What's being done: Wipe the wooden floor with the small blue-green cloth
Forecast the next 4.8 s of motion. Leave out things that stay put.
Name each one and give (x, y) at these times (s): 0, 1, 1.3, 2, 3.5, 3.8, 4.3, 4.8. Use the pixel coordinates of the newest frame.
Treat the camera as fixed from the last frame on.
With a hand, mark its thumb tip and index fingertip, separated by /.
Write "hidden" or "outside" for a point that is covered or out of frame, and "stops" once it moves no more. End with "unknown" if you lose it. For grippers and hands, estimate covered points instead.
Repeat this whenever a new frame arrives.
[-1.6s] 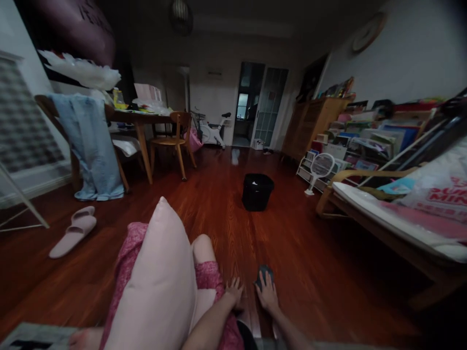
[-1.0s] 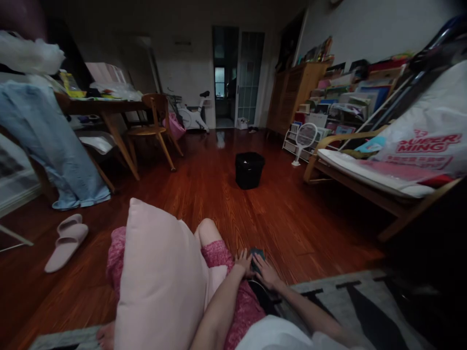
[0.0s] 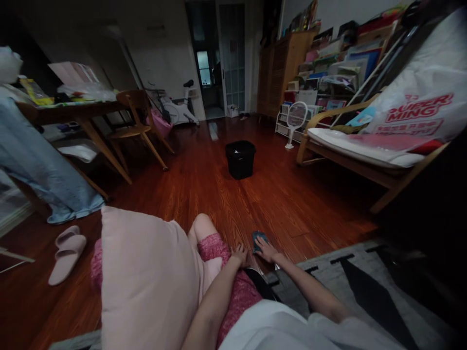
small blue-green cloth: (260, 241) (272, 260) (268, 239) (268, 248) (261, 258) (250, 236) (263, 257) (255, 241)
right hand: (255, 252)/(253, 240) (270, 278)/(264, 261) (261, 250)/(261, 238) (263, 262)/(260, 248) (263, 279)/(254, 263) (246, 247)/(242, 236) (261, 275)/(256, 259) (255, 256)/(249, 243)

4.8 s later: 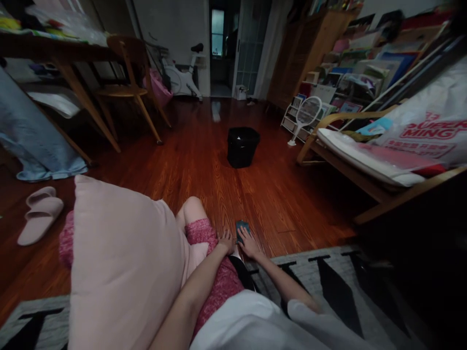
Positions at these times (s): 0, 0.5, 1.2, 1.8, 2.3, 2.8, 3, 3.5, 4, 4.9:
small blue-green cloth: (243, 229) (245, 228) (283, 214) (225, 196) (297, 206) (251, 200) (239, 208) (278, 221) (237, 234) (236, 236)
left hand: (233, 251)/(232, 235) (236, 252)/(235, 235) (233, 239)/(230, 227) (232, 242)/(227, 229) unknown
right hand: (240, 243)/(237, 230) (238, 239)/(240, 226) (274, 213)/(282, 209) (224, 204)/(223, 195) (288, 204)/(294, 201) (246, 205)/(248, 197) (236, 216)/(235, 206) (269, 225)/(273, 217) (233, 245)/(232, 233) (231, 247)/(231, 235)

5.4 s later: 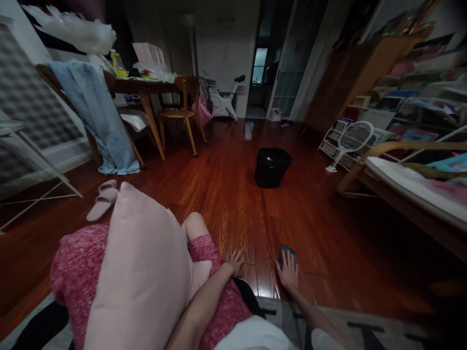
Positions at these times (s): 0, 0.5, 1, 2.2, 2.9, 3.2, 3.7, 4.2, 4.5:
small blue-green cloth: (287, 257) (268, 263) (307, 273) (266, 256) (261, 257) (295, 262) (262, 257) (268, 260) (261, 255)
right hand: (276, 261)/(282, 252) (257, 271)/(263, 259) (292, 273)/(302, 266) (257, 265)/(260, 253) (256, 266)/(258, 253) (282, 263)/(291, 257) (257, 268)/(258, 255) (258, 267)/(263, 256) (256, 265)/(256, 252)

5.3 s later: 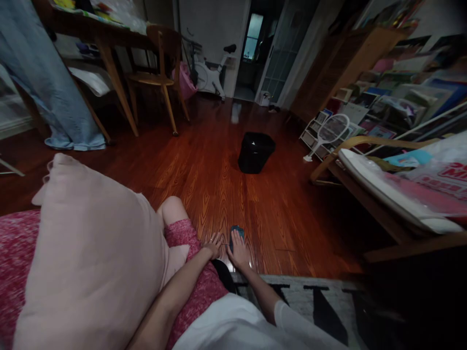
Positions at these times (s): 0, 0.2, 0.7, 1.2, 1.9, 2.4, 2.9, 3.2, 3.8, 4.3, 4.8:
small blue-green cloth: (237, 235) (270, 239) (237, 241) (284, 246) (250, 237) (253, 245) (240, 230) (236, 247) (234, 230) (238, 236) (239, 235)
right hand: (228, 245)/(231, 232) (260, 239)/(268, 232) (229, 251)/(233, 238) (273, 244)/(283, 240) (242, 246)/(244, 234) (243, 249)/(250, 239) (231, 237)/(234, 227) (227, 259)/(229, 244) (226, 240)/(229, 228) (228, 245)/(232, 232) (239, 249)/(235, 233)

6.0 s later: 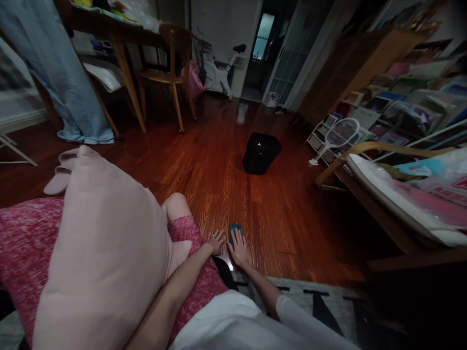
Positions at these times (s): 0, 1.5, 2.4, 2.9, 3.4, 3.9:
small blue-green cloth: (236, 232) (238, 231) (237, 241) (236, 222) (253, 244) (244, 232)
right hand: (229, 242)/(231, 230) (231, 237)/(233, 226) (230, 249)/(232, 237) (230, 229)/(233, 218) (247, 252)/(249, 240) (240, 241)/(242, 229)

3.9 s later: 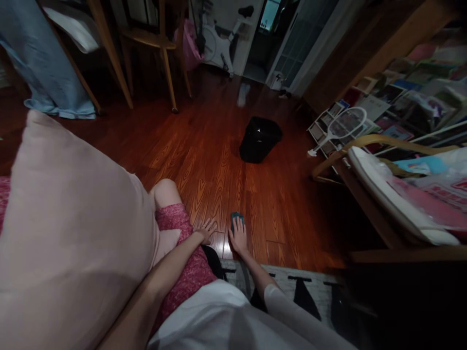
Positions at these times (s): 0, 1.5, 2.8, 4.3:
small blue-green cloth: (236, 221) (269, 191) (255, 205) (254, 229)
left hand: (211, 245)/(218, 226) (219, 244)/(217, 215) unknown
right hand: (231, 229)/(235, 218) (262, 192)/(267, 188) (248, 208)/(253, 201) (245, 234)/(249, 225)

